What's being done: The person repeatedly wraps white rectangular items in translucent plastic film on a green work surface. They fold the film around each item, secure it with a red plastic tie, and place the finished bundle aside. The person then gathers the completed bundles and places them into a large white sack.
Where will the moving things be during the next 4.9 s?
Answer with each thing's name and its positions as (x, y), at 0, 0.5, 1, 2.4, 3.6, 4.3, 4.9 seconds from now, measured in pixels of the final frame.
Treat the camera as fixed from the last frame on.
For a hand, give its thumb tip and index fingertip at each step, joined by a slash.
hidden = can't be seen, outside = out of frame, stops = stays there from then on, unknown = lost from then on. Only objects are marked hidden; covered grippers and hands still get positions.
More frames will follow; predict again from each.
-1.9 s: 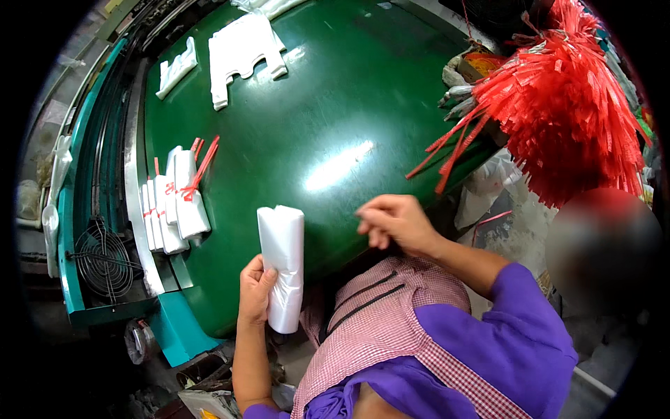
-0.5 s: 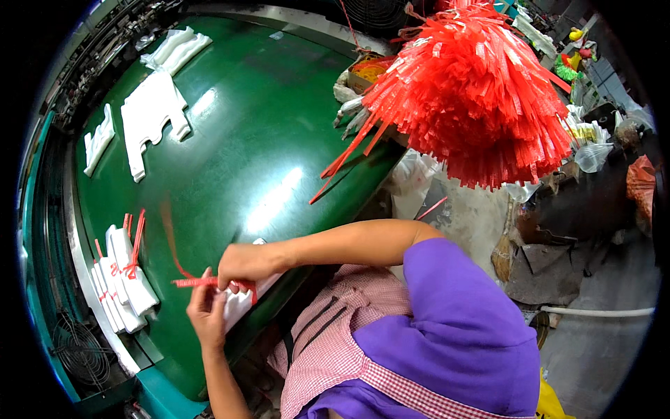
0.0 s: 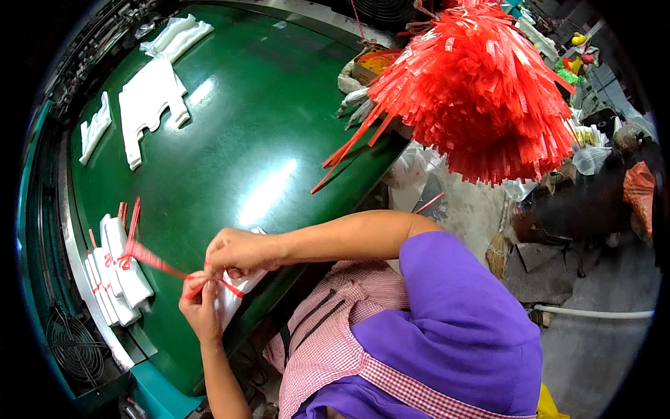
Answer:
white plastic bag bundle: (237, 285) (228, 296) (127, 241) stops
white plastic bag bundle: (150, 96) (150, 96) (150, 96) (211, 195) (208, 224) (209, 219) (215, 216)
red plastic tie: (207, 278) (199, 287) (132, 242) stops
left hand: (214, 283)/(214, 283) (176, 271)/(174, 278) (154, 268)/(145, 259) (202, 271)/(207, 254) (215, 276)/(216, 271) (223, 260)/(222, 256) (225, 271)/(219, 256)
right hand: (216, 278)/(216, 284) (245, 306)/(234, 300) (152, 197)/(134, 187) (248, 245)/(220, 231) (293, 247)/(277, 252) (231, 256)/(212, 229) (256, 231)/(245, 230)

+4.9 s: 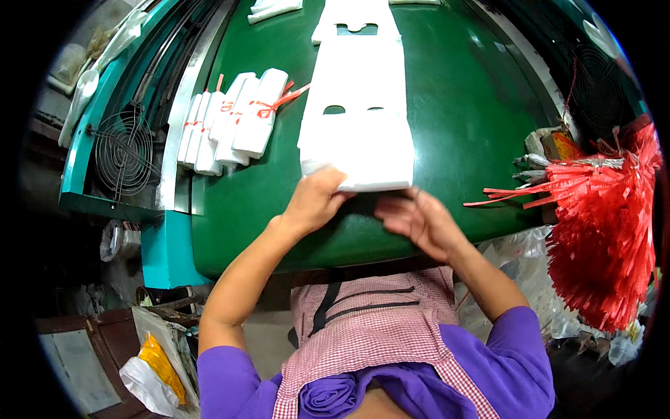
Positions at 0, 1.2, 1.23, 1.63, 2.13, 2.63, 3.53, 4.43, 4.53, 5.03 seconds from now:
white plastic bag bundle: (356, 153) (372, 205) (379, 206) (362, 241) (318, 204) (356, 216) (327, 226) (278, 88) stops
white plastic bag bundle: (358, 71) (358, 71) (358, 71) (358, 71) (358, 71) (358, 71) (358, 71) (368, 115) (362, 143) (355, 169)
red plastic tie: hidden hidden hidden (496, 186) (346, 237) (332, 201) (311, 208) (285, 84) stops
left hand: (340, 203)/(347, 188) (348, 200)/(346, 185) (356, 207)/(356, 187) (352, 245)/(349, 227) (308, 213)/(314, 195) (334, 208)/(340, 202) (300, 177)/(294, 180) (315, 158)/(311, 131) (331, 236)/(338, 196) (318, 248)/(326, 240)
right hand: (406, 197)/(389, 188) (392, 194)/(397, 185) (397, 193)/(401, 185) (476, 183)/(466, 182) (376, 282)/(378, 274) (361, 234)/(363, 229) (352, 233)/(331, 214) (368, 180)/(372, 170) (373, 211)/(370, 191) (433, 251)/(415, 240)

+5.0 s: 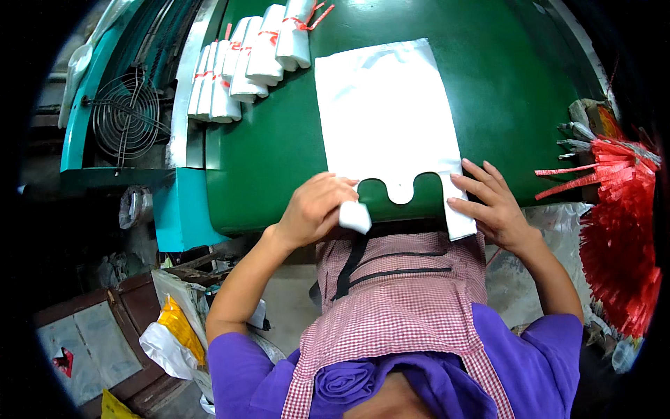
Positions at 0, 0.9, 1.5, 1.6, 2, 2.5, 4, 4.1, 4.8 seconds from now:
white plastic bag bundle: (386, 115) (380, 101) (393, 136) (390, 164) (402, 151) (391, 173) (393, 178) (398, 171) (402, 148)
red plastic tie: hidden hidden hidden hidden hidden hidden (378, 142) (375, 140) (393, 175)
left hand: (345, 202)/(354, 193) (378, 135)/(375, 119) (359, 178)/(374, 163) (357, 198)/(374, 184) (376, 156)/(388, 143) (357, 176)/(356, 161) (375, 163)/(380, 139) (366, 148)/(371, 143) (384, 164)/(380, 160)
right hand: (471, 212)/(453, 199) (396, 163)/(391, 122) (441, 140)/(423, 124) (432, 156)/(417, 130) (438, 169)/(414, 154) (421, 178)/(426, 158) (401, 172)/(393, 174) (396, 185)/(397, 179) (394, 172)/(394, 167)

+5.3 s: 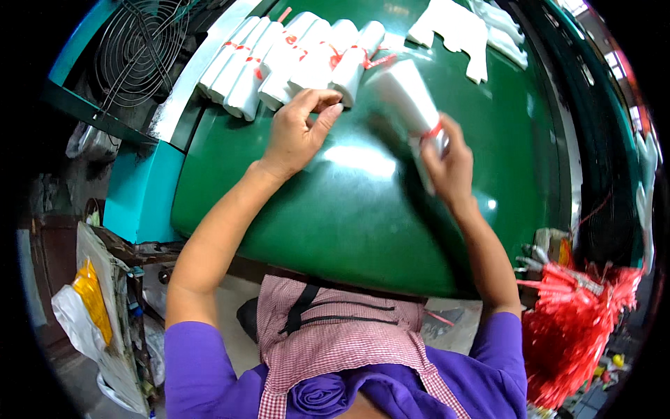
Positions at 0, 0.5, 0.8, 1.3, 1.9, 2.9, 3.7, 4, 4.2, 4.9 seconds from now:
white plastic bag bundle: (417, 117) (368, 56) (368, 51) (376, 49) stops
white plastic bag bundle: (452, 25) (453, 32) (445, 50) (419, 181) (417, 187) (405, 180) (397, 226) (406, 237) (398, 257) (395, 272)
red plastic tie: (431, 131) (383, 53) (381, 52) (392, 52) stops
left hand: (345, 117)/(343, 103) (357, 97)/(363, 77) (358, 95)/(363, 73) (342, 284)/(373, 245) (395, 234)/(394, 226) (398, 229)/(402, 210) (379, 241)/(387, 234) (382, 248)/(390, 238) (376, 273)/(382, 259) (380, 270)/(386, 249)
right hand: (416, 146)/(428, 118) (438, 49)/(450, 42) (434, 90)/(445, 92) (407, 161)/(421, 130) (455, 281)/(439, 270) (405, 240)/(415, 204) (424, 248)/(408, 235) (441, 271)/(426, 246) (413, 296)/(419, 262) (513, 271)/(507, 269)

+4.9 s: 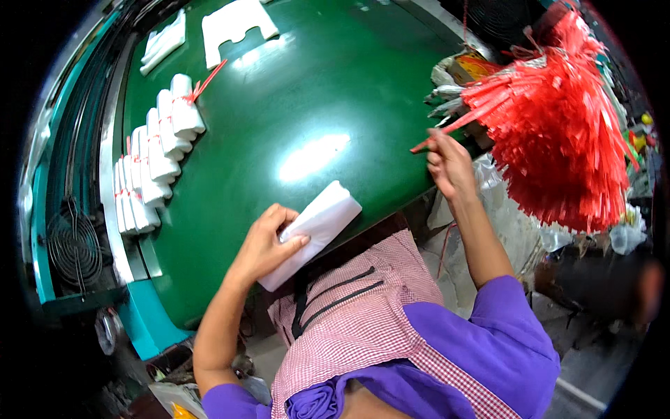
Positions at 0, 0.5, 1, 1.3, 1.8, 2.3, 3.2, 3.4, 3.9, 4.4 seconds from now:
white plastic bag bundle: (312, 233) (252, 231) (280, 221) (277, 229) (274, 239) (193, 97) stops
white plastic bag bundle: (237, 20) (237, 20) (237, 20) (237, 20) (237, 20) (237, 20) (261, 120) (271, 164) (271, 163) (270, 155)
red plastic tie: (448, 130) (283, 245) (236, 208) (249, 206) (279, 229) (197, 82) (201, 87) stops
left hand: (303, 241)/(296, 222) (247, 238)/(245, 223) (265, 221)/(264, 211) (269, 217)/(267, 218) (236, 196)/(231, 202) (206, 135)/(186, 115) (274, 193)/(261, 158) (306, 271)/(286, 219) (267, 257)/(273, 245) (283, 207)/(283, 192)
right hand: (435, 131)/(429, 135) (322, 273)/(325, 262) (289, 230)/(285, 226) (274, 227)/(278, 231) (305, 250)/(292, 238) (211, 100)/(207, 95) (284, 153)/(286, 146) (276, 165)/(262, 141) (379, 228)/(348, 208) (303, 194)/(301, 189)

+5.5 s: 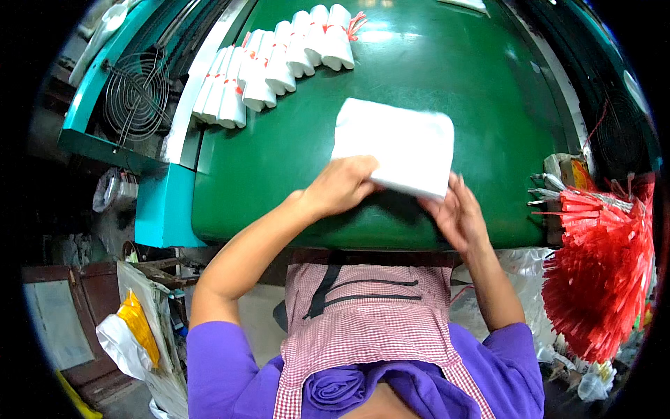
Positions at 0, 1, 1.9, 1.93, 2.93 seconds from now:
white plastic bag bundle: (395, 148) (407, 217) (380, 247) (372, 246) (335, 226)
red plastic tie: hidden hidden (394, 153) (372, 150) (379, 174)
left hand: (374, 192)/(377, 182) (355, 238)/(365, 221) (339, 242)/(349, 231) (336, 244)/(347, 232) (388, 184)/(384, 179)
right hand: (452, 180)/(430, 172) (410, 247)/(414, 223) (360, 263)/(358, 259) (350, 284)/(348, 278) (391, 190)/(404, 200)

